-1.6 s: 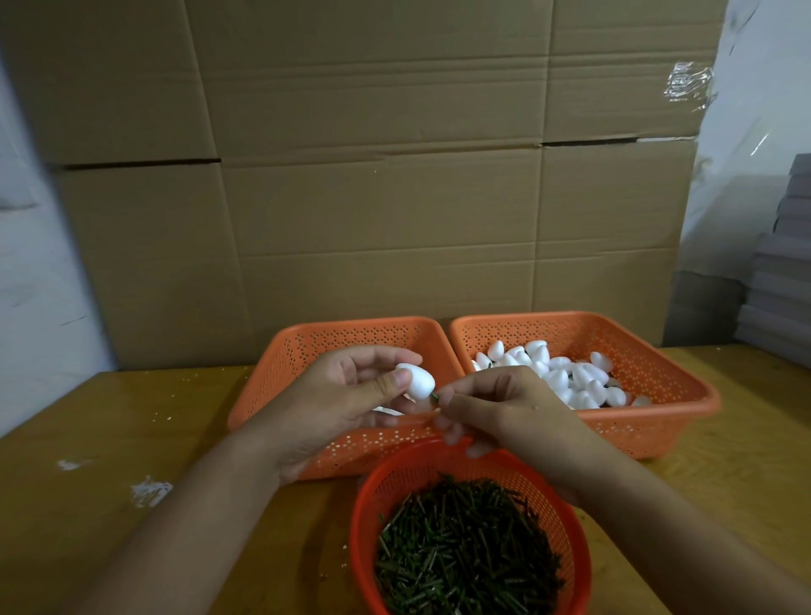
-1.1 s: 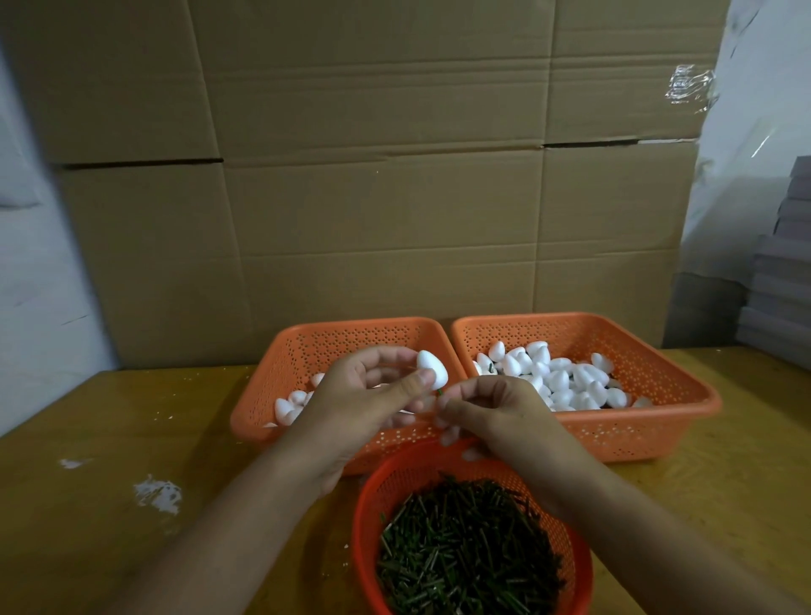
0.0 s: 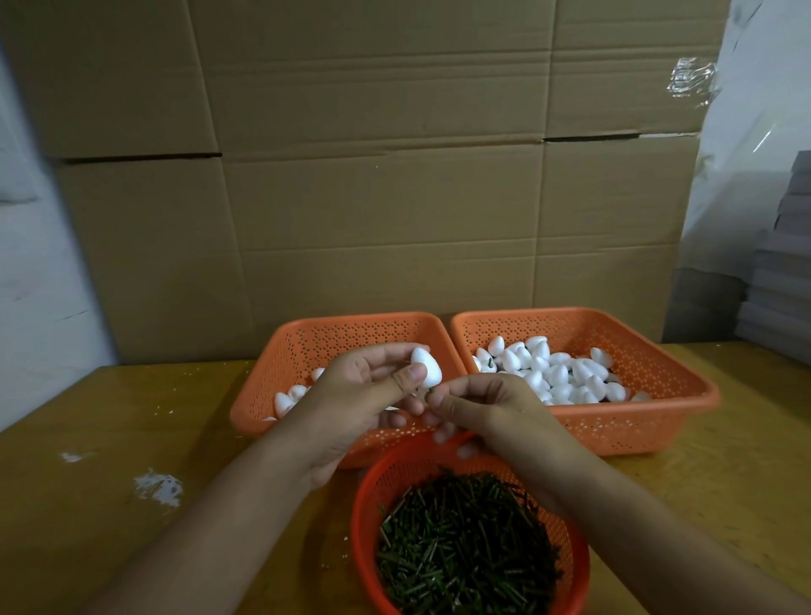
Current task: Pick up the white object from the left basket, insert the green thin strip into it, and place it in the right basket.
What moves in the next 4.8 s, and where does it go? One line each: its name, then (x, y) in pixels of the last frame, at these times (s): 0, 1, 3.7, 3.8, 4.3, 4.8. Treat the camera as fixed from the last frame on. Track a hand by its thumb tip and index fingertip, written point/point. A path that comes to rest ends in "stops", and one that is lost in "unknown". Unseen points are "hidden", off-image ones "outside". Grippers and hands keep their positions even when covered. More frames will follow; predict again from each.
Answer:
white foam egg: hidden hidden hidden (365, 369) (404, 352) (404, 365)
left hand: (425, 369)/(433, 351) (432, 380)/(438, 363) (372, 404)/(383, 387) (373, 377)/(384, 350) (415, 363)/(414, 330) (408, 383)/(420, 357)
right hand: (430, 398)/(423, 406) (430, 395)/(426, 413) (452, 554)/(414, 496) (449, 548)/(412, 491) (443, 541)/(412, 489) (443, 541)/(411, 491)

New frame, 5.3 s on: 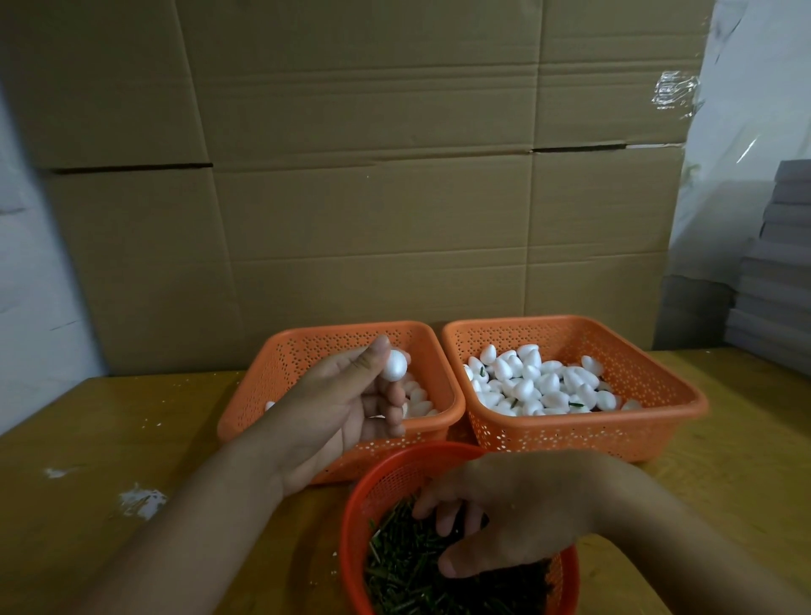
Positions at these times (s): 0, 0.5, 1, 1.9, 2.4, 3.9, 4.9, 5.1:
white foam egg: (394, 365) (385, 367) (398, 381) (394, 361) (395, 363) (421, 381) stops
short green stem: hidden hidden hidden hidden (436, 450) (444, 378) stops
left hand: (390, 337)/(409, 372) (408, 382)/(388, 362) (419, 401)/(408, 371) (394, 341)/(408, 359) (398, 361)/(405, 351) (425, 391)/(427, 362) (422, 390)/(426, 369) (424, 393)/(426, 369)
right hand: (431, 553)/(401, 502) (430, 557)/(400, 503) (431, 556)/(401, 503) (433, 532)/(415, 522) (435, 455)/(434, 476) (447, 369)/(456, 387) (442, 366)/(455, 403) (441, 367)/(460, 409)

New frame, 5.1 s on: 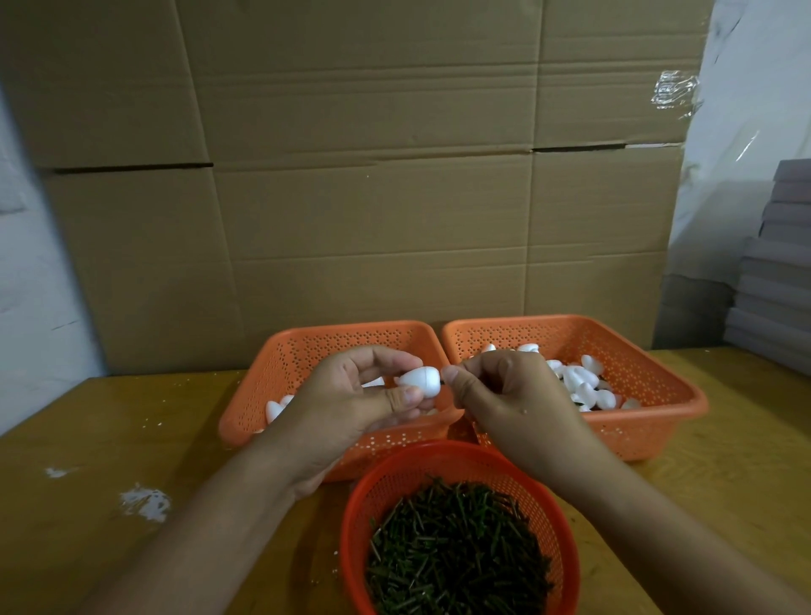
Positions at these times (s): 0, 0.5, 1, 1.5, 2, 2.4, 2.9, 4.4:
white foam egg: (421, 382) (414, 370) (430, 357) (421, 371) (422, 374) (426, 359) (421, 366) (533, 396)
short green stem: (442, 380) (435, 383) (429, 383) (425, 391) (420, 399) (427, 386) hidden hidden
left hand: (425, 392)/(427, 368) (414, 379)/(411, 344) (410, 363)/(411, 346) (420, 379)/(422, 360) (413, 383)/(427, 361) (427, 375)/(424, 341) (421, 380)/(419, 350) (312, 406)/(312, 394)
right hand: (442, 366)/(461, 407) (434, 377)/(439, 409) (423, 390)/(422, 409) (415, 402)/(419, 422) (419, 405)/(420, 433) (413, 390)/(426, 411) (412, 396)/(424, 421) (474, 568)/(432, 525)

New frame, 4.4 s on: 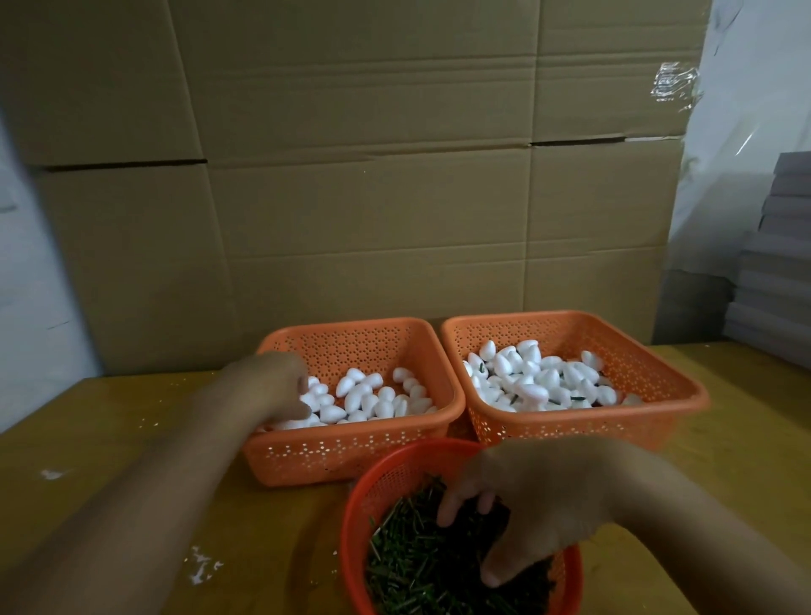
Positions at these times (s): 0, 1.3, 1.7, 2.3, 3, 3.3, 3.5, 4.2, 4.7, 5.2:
left hand: (310, 405)/(310, 393) (408, 381)/(414, 351) (385, 329)/(418, 347) (397, 350)/(414, 351) (406, 375)/(416, 350) (409, 385)/(420, 355) (410, 392)/(416, 359) (406, 372)/(422, 349) (413, 383)/(415, 354) (408, 379)/(413, 353)
right hand: (475, 567)/(432, 524) (452, 563)/(412, 499) (450, 564)/(410, 503) (454, 517)/(426, 519) (440, 494)/(429, 509) (450, 477)/(426, 498) (449, 471)/(425, 486) (452, 376)/(426, 379) (467, 359)/(449, 350) (465, 363)/(444, 367)

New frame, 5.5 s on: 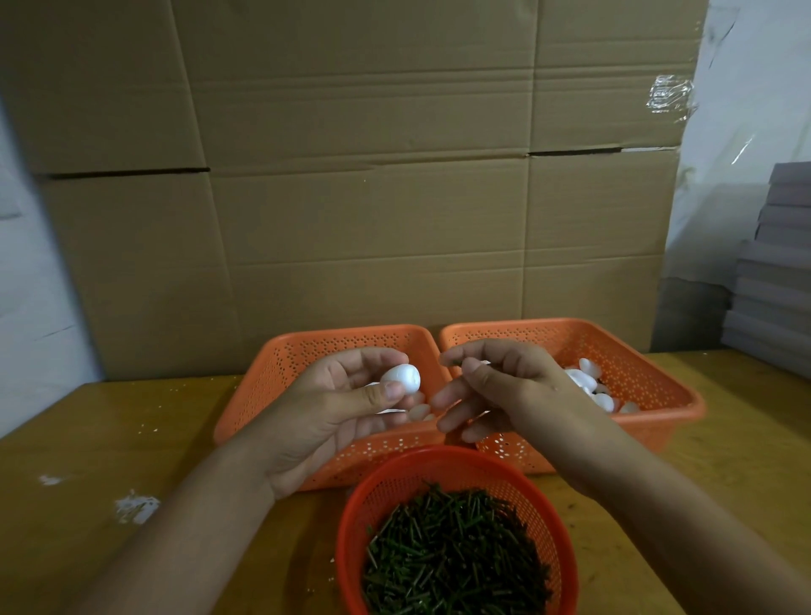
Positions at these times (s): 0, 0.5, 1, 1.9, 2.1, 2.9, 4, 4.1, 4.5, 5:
white foam egg: (402, 379) (403, 379) (406, 380) (408, 384) (408, 384) (412, 370) (426, 362) (425, 365) (416, 375) (408, 363)
short green stem: (479, 363) (465, 347) (438, 368) (430, 381) (431, 381) (417, 395) hidden hidden hidden (410, 391)
left hand: (407, 388)/(412, 362) (409, 387)/(415, 360) (412, 394)/(416, 362) (421, 399)/(420, 365) (421, 400)/(417, 366) (418, 379)/(414, 344) (418, 375)/(418, 336) (418, 375)/(417, 342) (420, 381)/(423, 361) (412, 368)/(417, 352)
right hand: (462, 361)/(439, 367) (455, 363)/(451, 365) (456, 364)/(445, 358) (432, 381)/(429, 384) (433, 382)/(428, 388) (414, 405)/(411, 411) (414, 394)/(417, 405) (409, 398)/(417, 409) (406, 403)/(411, 423) (403, 403)/(404, 410)

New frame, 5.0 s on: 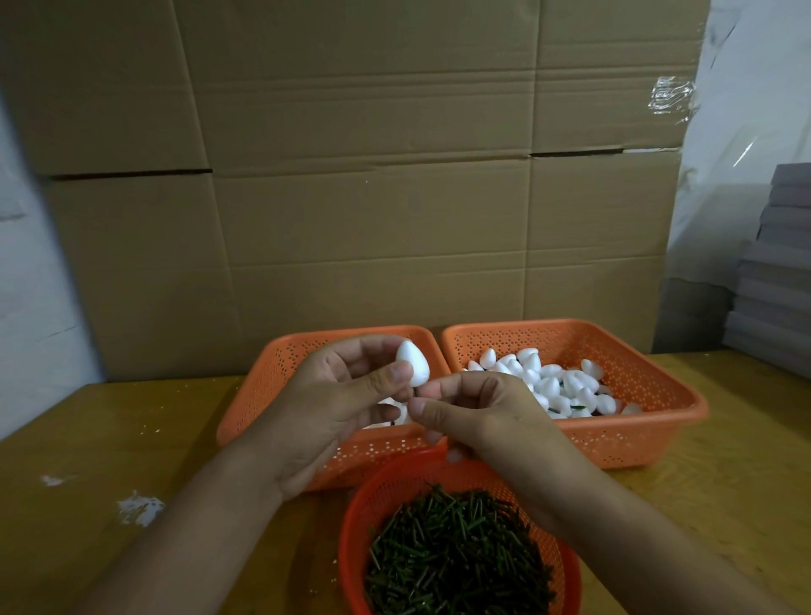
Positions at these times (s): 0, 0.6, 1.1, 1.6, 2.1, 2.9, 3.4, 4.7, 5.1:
white foam egg: (412, 364) (413, 367) (415, 365) (416, 369) (416, 368) (548, 392) stops
left hand: (415, 369)/(420, 353) (413, 373)/(420, 352) (417, 372)/(417, 350) (417, 374)/(422, 353) (413, 373)/(421, 354) (320, 388)/(318, 388) (322, 397)/(332, 392) (386, 392)/(410, 360) (402, 405)/(413, 385)
right hand: (407, 404)/(407, 411) (417, 399)/(411, 414) (413, 397)/(415, 408) (412, 401)/(409, 418) (410, 398)/(409, 415) (578, 381)/(593, 400) (447, 577)/(403, 506) (434, 563)/(403, 511) (431, 560)/(404, 507)

